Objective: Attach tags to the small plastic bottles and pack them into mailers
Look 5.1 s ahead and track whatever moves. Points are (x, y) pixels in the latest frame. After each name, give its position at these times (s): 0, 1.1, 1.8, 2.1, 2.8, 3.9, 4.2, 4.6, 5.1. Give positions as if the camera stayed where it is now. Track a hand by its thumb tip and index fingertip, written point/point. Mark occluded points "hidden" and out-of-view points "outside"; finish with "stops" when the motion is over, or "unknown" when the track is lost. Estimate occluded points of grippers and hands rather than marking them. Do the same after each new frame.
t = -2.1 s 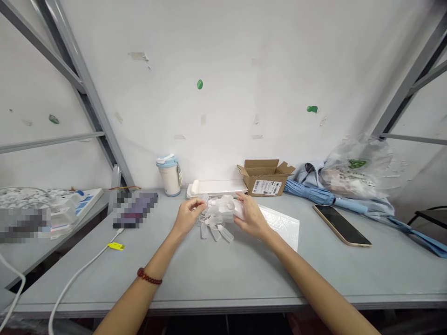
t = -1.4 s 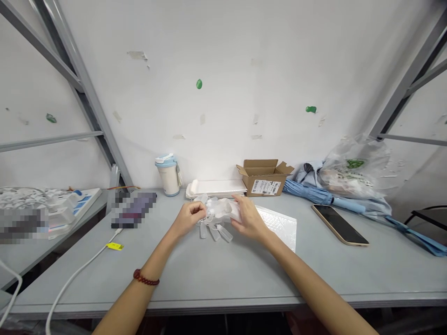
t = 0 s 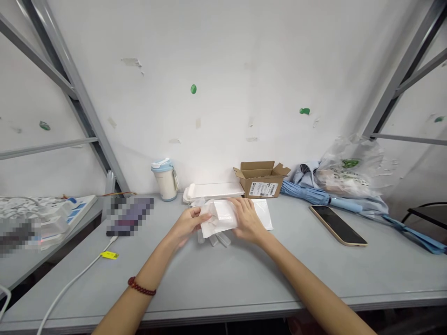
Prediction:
white bubble mailer: (236, 216) (254, 206) (249, 211) (247, 214) (234, 221) (253, 209) (265, 204) (268, 204) (270, 205)
left hand: (212, 214)/(213, 213) (203, 225)/(199, 225) (205, 214)/(202, 217) (215, 216)/(217, 215) (216, 221)/(212, 222) (223, 216)/(230, 206) (233, 205)/(235, 210) (237, 203)/(236, 201) (218, 193)/(223, 195)
right hand: (234, 223)/(228, 199) (248, 210)/(243, 192) (245, 216)/(236, 199) (239, 220)/(228, 203) (232, 222)/(220, 210) (241, 207)/(235, 210) (241, 204)/(238, 198) (246, 224)/(242, 199) (238, 223)/(236, 208)

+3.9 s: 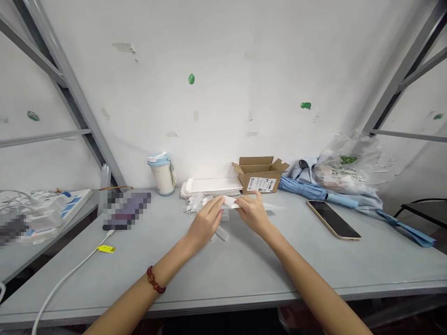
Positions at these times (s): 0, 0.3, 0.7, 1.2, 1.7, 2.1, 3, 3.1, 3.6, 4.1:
white bubble mailer: (250, 204) (265, 197) (268, 198) stops
white bubble mailer: (212, 185) (212, 185) (212, 185) (212, 185) (213, 184) (211, 179) (225, 192) (225, 195) (245, 212) (257, 205)
left hand: (220, 211)/(227, 201) (230, 200)/(232, 205) (234, 198)/(233, 196) (215, 189)/(220, 190) (215, 185)/(217, 188) (208, 186)/(210, 185) (194, 193)/(188, 181) (194, 194)/(187, 183) (221, 211)/(221, 205) (209, 218)/(211, 217)
right hand: (238, 202)/(232, 205) (238, 199)/(235, 193) (243, 219)/(239, 195) (235, 218)/(233, 204) (233, 219)/(235, 201) (232, 208)/(226, 187) (240, 204)/(226, 193) (239, 206)/(225, 195) (227, 225)/(218, 199) (240, 210)/(235, 186)

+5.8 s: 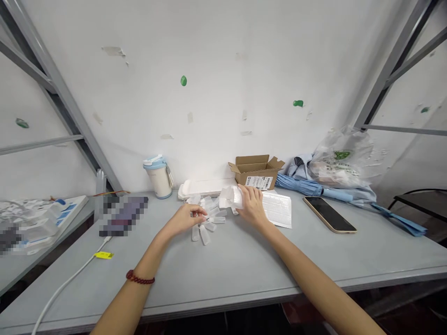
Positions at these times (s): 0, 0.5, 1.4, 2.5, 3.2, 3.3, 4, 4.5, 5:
white bubble mailer: (256, 206) (253, 207) (251, 212) (249, 211) (252, 209) (252, 209) (248, 211) (250, 207) (235, 214)
left hand: (207, 217)/(207, 217) (192, 224)/(191, 223) (205, 211)/(204, 215) (215, 215)/(221, 224) (187, 209)/(187, 213) (186, 203)/(186, 206) (210, 210)/(214, 212) (206, 205)/(210, 202) (219, 220)/(214, 221)
right hand: (240, 204)/(238, 186) (238, 203)/(235, 188) (233, 210)/(230, 194) (228, 213)/(222, 197) (237, 205)/(232, 191) (236, 206)/(231, 192) (232, 211)/(225, 197) (233, 208)/(229, 194) (222, 226)/(212, 204)

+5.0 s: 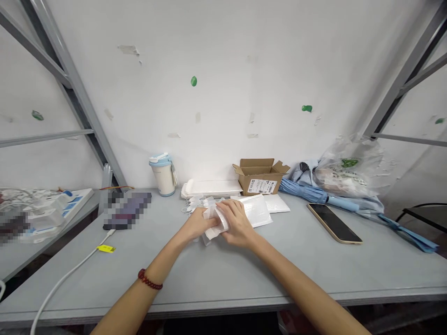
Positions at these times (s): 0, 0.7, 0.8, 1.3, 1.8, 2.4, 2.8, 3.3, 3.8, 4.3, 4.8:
white bubble mailer: (238, 217) (224, 214) (226, 215) (247, 209) (260, 206) (291, 197) (284, 201) (265, 200) stops
left hand: (221, 221)/(216, 222) (212, 217)/(213, 211) (215, 217)/(216, 213) (212, 199)/(212, 212) (216, 215)/(223, 210) (243, 196)/(234, 201) (230, 200)/(231, 198) (213, 192)/(217, 191) (211, 192)/(214, 194) (211, 193)/(214, 194) (210, 182)/(213, 183)
right hand: (223, 228)/(215, 205) (226, 218)/(214, 206) (225, 217)/(214, 206) (229, 211)/(223, 204) (228, 212)/(223, 210) (235, 211)/(238, 193) (253, 206)/(241, 202) (241, 208)/(236, 201) (235, 215)/(231, 201) (257, 212)/(240, 199) (253, 210)/(242, 199)

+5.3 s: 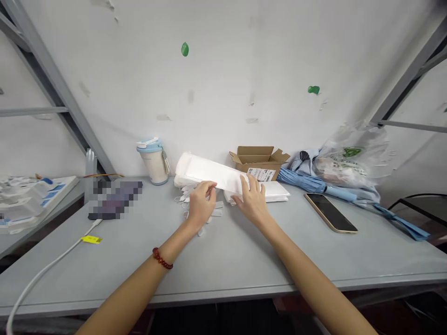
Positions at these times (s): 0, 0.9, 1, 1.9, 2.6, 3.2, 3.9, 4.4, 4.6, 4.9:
white bubble mailer: (212, 174) (242, 203) (247, 206) (253, 198) (252, 199) (250, 203) (252, 200) (248, 203) stops
small translucent plastic bottle: (201, 231) (201, 231) (201, 231) (201, 231) (204, 208) (208, 199) hidden hidden hidden hidden
small translucent plastic bottle: (189, 223) (189, 223) (189, 223) (189, 223) (189, 223) (189, 223) (179, 218) (194, 189) (199, 189) (203, 191)
left hand: (214, 189)/(218, 186) (212, 197)/(214, 191) (216, 201)/(218, 195) (194, 206)/(192, 206) (193, 204)/(192, 205) (204, 190)/(207, 192) (187, 214)/(175, 214) (198, 187)/(196, 186) (205, 189)/(202, 190) (204, 189)/(204, 187)
right hand: (236, 193)/(241, 176) (218, 215)/(213, 188) (217, 218)/(215, 187) (234, 197)/(232, 182) (233, 199)/(229, 184) (228, 203)/(224, 187) (231, 199)/(229, 184) (226, 203)/(224, 187) stops

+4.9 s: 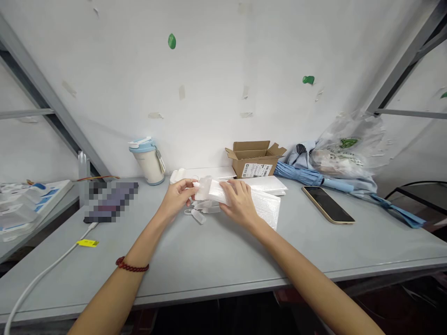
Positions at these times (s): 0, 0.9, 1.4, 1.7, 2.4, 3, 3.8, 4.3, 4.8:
left hand: (199, 187)/(199, 185) (198, 192)/(201, 193) (193, 191)/(193, 192) (189, 213)/(192, 212) (189, 186)/(187, 190) (199, 192)/(202, 191) (202, 200)/(201, 201) (207, 201)/(205, 199) (201, 197)/(200, 195)
right hand: (222, 201)/(220, 184) (222, 202)/(218, 186) (226, 199)/(221, 183) (228, 195)/(227, 179) (226, 201)/(221, 184) (222, 205)/(216, 190) stops

